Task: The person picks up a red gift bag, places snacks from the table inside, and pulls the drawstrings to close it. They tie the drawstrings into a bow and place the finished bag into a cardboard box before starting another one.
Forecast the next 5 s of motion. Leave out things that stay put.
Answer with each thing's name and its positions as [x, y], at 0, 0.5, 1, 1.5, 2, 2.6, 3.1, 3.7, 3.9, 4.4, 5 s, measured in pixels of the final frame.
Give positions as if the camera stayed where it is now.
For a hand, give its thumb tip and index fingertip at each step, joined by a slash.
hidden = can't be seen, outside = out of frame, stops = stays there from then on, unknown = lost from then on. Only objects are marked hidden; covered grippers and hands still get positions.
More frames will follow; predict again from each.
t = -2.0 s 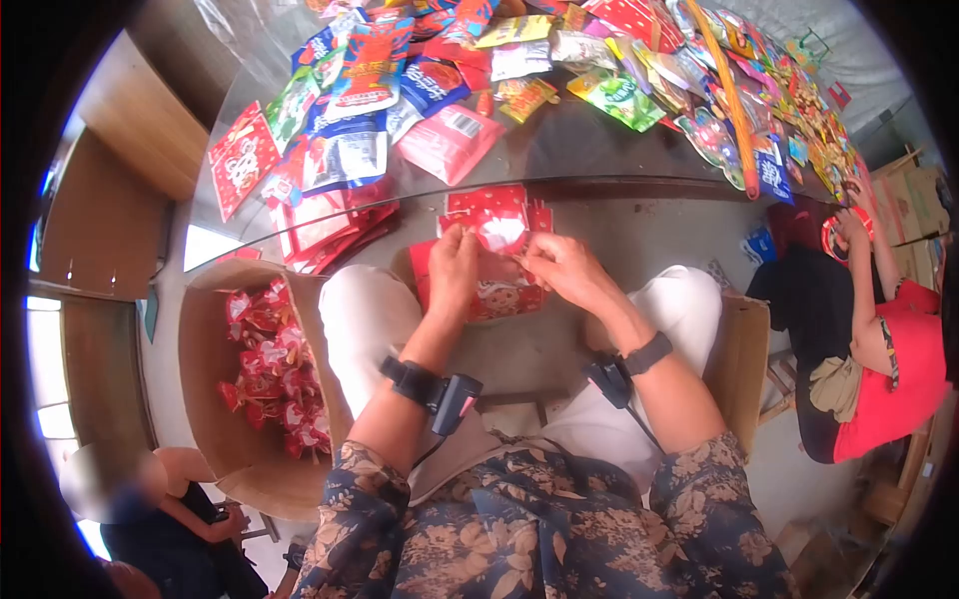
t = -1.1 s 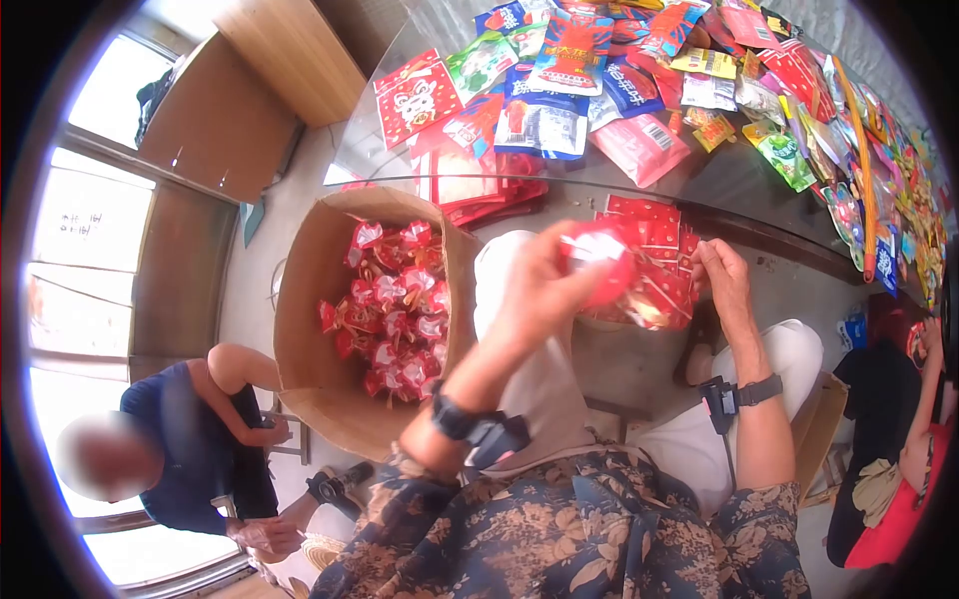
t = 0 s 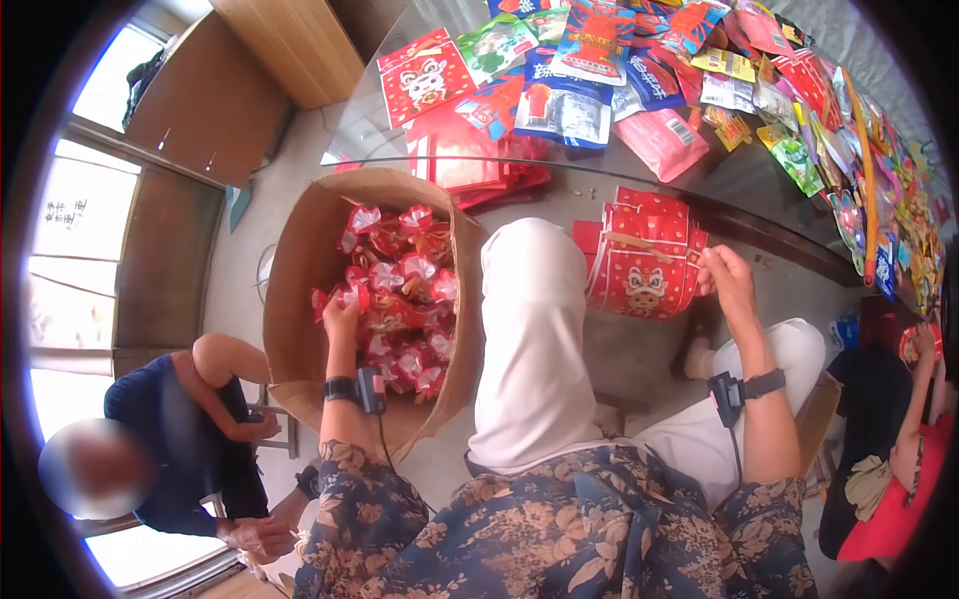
red drawstring gift bag: [378, 311] [388, 317] [397, 320] [396, 313] [406, 309] [406, 309] [406, 309] hidden hidden hidden hidden
red drawstring gift bag: [644, 279] [644, 279] [644, 279] [644, 279] [644, 279] [644, 279] [644, 279] [644, 279] [644, 279] [658, 289] [676, 330]
left hand: [353, 297]/[349, 296] [375, 317]/[373, 307] [388, 314]/[385, 311] [382, 296]/[377, 291] [353, 280]/[344, 268] unknown
right hand: [707, 249]/[701, 266] [700, 253]/[697, 269] [697, 255]/[693, 270] [693, 258]/[689, 270] [695, 256]/[689, 265] [719, 248]/[713, 260] [760, 268]/[754, 277] [760, 272]/[750, 278] [759, 269]/[751, 279] [752, 284]/[745, 297] [714, 322]/[703, 313]

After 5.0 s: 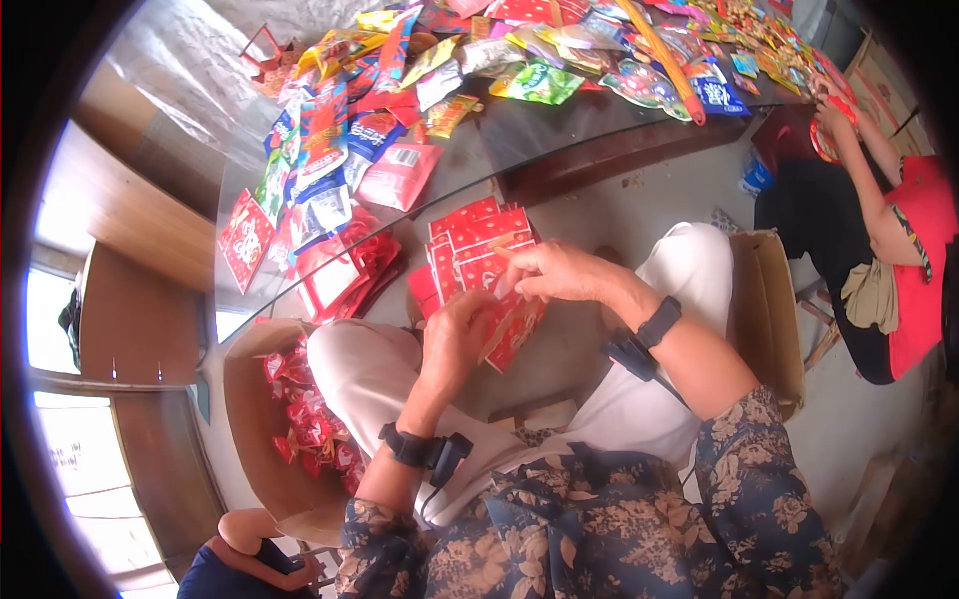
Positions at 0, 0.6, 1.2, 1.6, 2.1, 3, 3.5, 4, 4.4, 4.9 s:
red drawstring gift bag: [505, 317] [510, 323] [479, 268] [516, 310] [494, 332] [466, 339] [441, 308] [466, 277] [458, 298] [469, 283]
left hand: [489, 316]/[491, 302] [467, 334]/[469, 324] [497, 366]/[500, 342] [496, 395]/[502, 370] [461, 348]/[467, 320] [428, 335]/[436, 321] [404, 288]/[405, 282] [419, 255]/[417, 256] [423, 271]/[422, 270] [430, 262]/[428, 267]
right hand: [522, 290]/[511, 288] [552, 328]/[558, 321] [524, 361]/[503, 358] [480, 347]/[462, 345] [495, 370]/[482, 358] [515, 372]/[503, 357] [545, 368]/[528, 353] [502, 209]/[486, 189] [601, 210]/[591, 193] [465, 108]/[471, 94]

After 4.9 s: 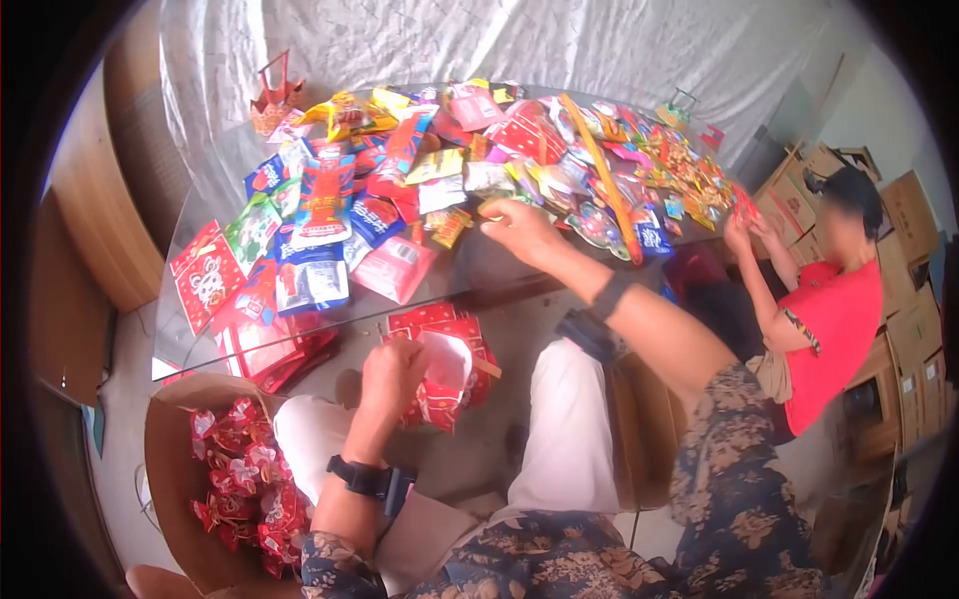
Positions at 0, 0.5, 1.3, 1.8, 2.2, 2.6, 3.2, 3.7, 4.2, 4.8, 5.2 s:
red drawstring gift bag: [442, 377] [437, 371] [444, 366] [443, 373] [438, 377] [433, 368] [434, 362] [435, 359] [437, 364] [434, 373] [433, 374]
small orange snack packet: [447, 225] [426, 218] [464, 206] [441, 315] [434, 326] hidden hidden hidden hidden hidden hidden
narrow yellow snack packet: hidden hidden [459, 243] [459, 243] [459, 243] [459, 243] [459, 243] [463, 244] [465, 245] [421, 317] hidden
left hand: [424, 354]/[418, 358] [420, 351]/[415, 353] [429, 349]/[427, 344] [427, 347]/[427, 332] [419, 346]/[415, 332] [418, 346]/[414, 331] [412, 343]/[413, 329] [410, 343]/[411, 333] [412, 345]/[414, 336] [407, 347]/[405, 333] [409, 347]/[406, 335]
right hand: [482, 228]/[484, 216] [410, 230]/[424, 206] [453, 207]/[453, 192] [427, 329]/[424, 313] [435, 337]/[420, 307] [450, 325]/[435, 313] [472, 358]/[458, 348] [471, 250]/[470, 232] [470, 250]/[472, 238] [435, 320]/[434, 295] [452, 346]/[446, 330]

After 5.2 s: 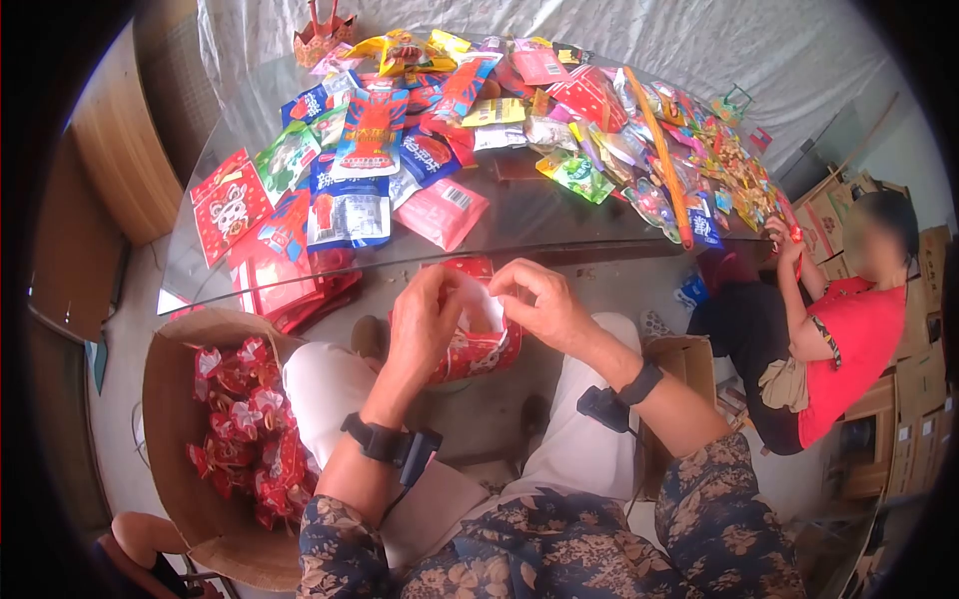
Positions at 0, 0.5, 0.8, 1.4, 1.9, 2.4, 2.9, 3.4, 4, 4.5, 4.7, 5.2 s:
red drawstring gift bag: [478, 331] [483, 330] [496, 321] [505, 317] [503, 316] [495, 333] [495, 333] [497, 328] [509, 317] [518, 314] stops
green snack packet: [578, 177] [578, 177] [578, 177] [579, 176] [582, 176] [540, 267] [512, 282] hidden hidden hidden hidden hidden
small red snack packet: hidden hidden hidden hidden hidden [608, 186] [608, 186] [608, 186] [608, 186] [608, 186] [608, 186] [566, 283]
left hand: [455, 298]/[452, 284] [453, 301]/[455, 291] [488, 329]/[480, 308] [485, 320]/[483, 310] [487, 318]/[484, 309] [485, 321]/[480, 311] [483, 321]/[485, 307] [486, 321]/[487, 312] [489, 328]/[493, 317] [495, 324]/[495, 317] [495, 322]/[496, 314] [496, 335]/[500, 323]
right hand: [504, 303]/[499, 285] [518, 272]/[518, 268] [530, 268]/[530, 266] [603, 228]/[601, 209] [636, 202]/[618, 185] [614, 267]/[583, 261] [548, 279]/[525, 278] [531, 288]/[537, 279] [542, 287]/[545, 290] [611, 224]/[611, 215] [618, 214]/[620, 203] [612, 290]/[600, 291]

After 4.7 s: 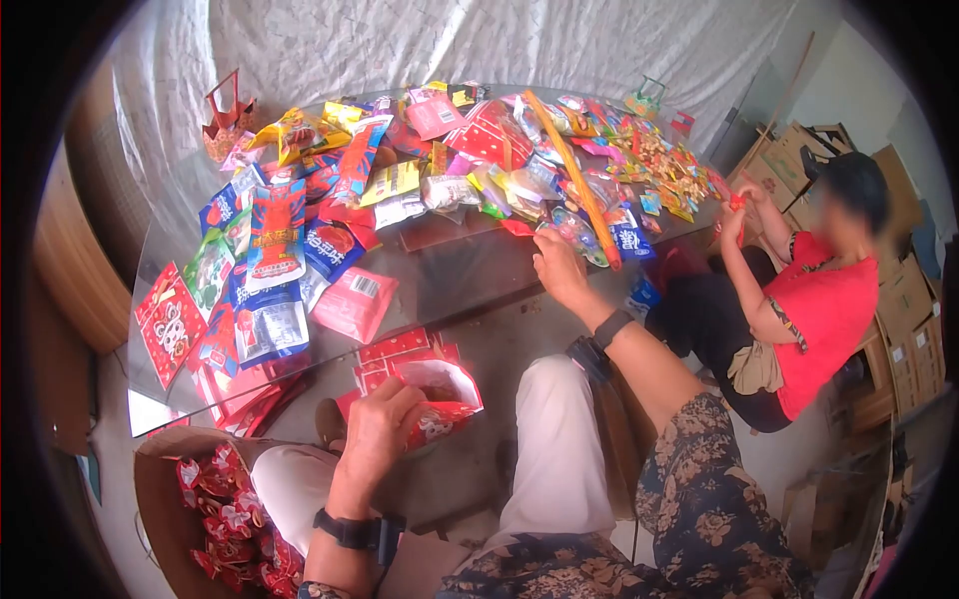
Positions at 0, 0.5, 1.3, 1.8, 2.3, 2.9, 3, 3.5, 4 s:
red drawstring gift bag: [441, 398] [444, 400] [434, 396] [449, 408] [429, 410] [419, 407] [422, 407] [406, 395] [417, 393]
small red snack packet: [518, 228] [469, 367] hidden hidden hidden hidden hidden hidden hidden
left hand: [420, 408]/[418, 402] [424, 420]/[424, 410] [424, 428]/[423, 419] [425, 431]/[431, 419] [393, 411]/[405, 403] [385, 377]/[396, 368] [385, 380]/[397, 370] [409, 400]/[441, 407] [433, 388]/[448, 399]
right hand: [534, 256]/[534, 243] [518, 363]/[508, 365] [465, 401]/[465, 400] [506, 388]/[504, 381] [470, 393]/[453, 365] [464, 418]/[464, 427] [457, 412]/[454, 423] [439, 399]/[425, 416] [441, 426]/[430, 441]

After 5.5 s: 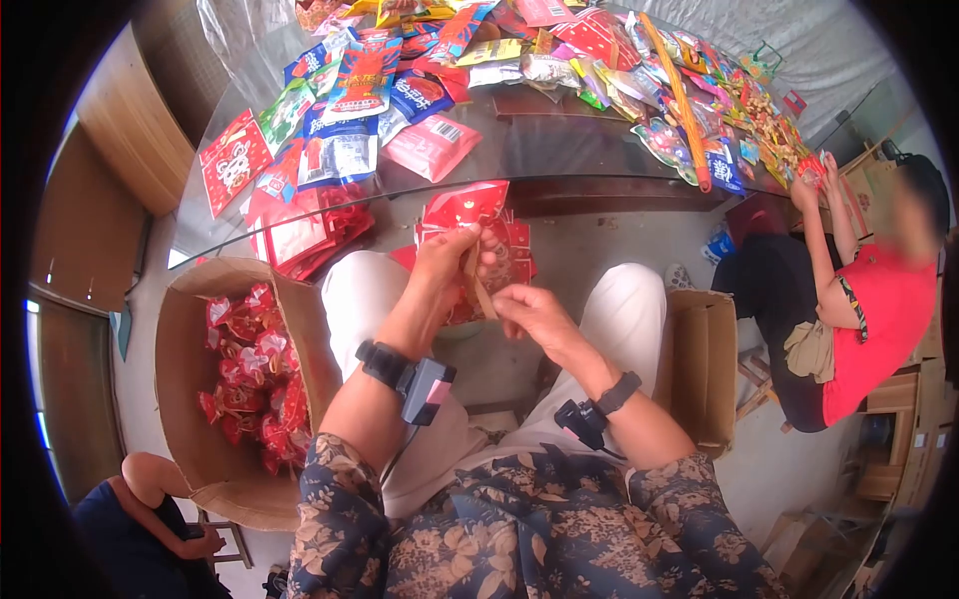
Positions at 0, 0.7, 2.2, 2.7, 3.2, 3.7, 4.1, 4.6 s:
red drawstring gift bag: [468, 244] [468, 247] [488, 271] [505, 270] [505, 274] [493, 254] stops
left hand: [473, 225]/[488, 236] [478, 226]/[490, 236] [488, 247]/[498, 255] [501, 277]/[505, 278] [495, 276]/[499, 277] [486, 261]/[500, 266] [491, 257]/[506, 262] [491, 259]/[506, 260]
right hand: [497, 301]/[493, 308] [488, 285]/[478, 291] [496, 331]/[492, 335] [525, 255]/[520, 230] [536, 231]/[530, 224] [500, 277]/[488, 276] [497, 276]/[485, 277] [492, 278]/[484, 298]

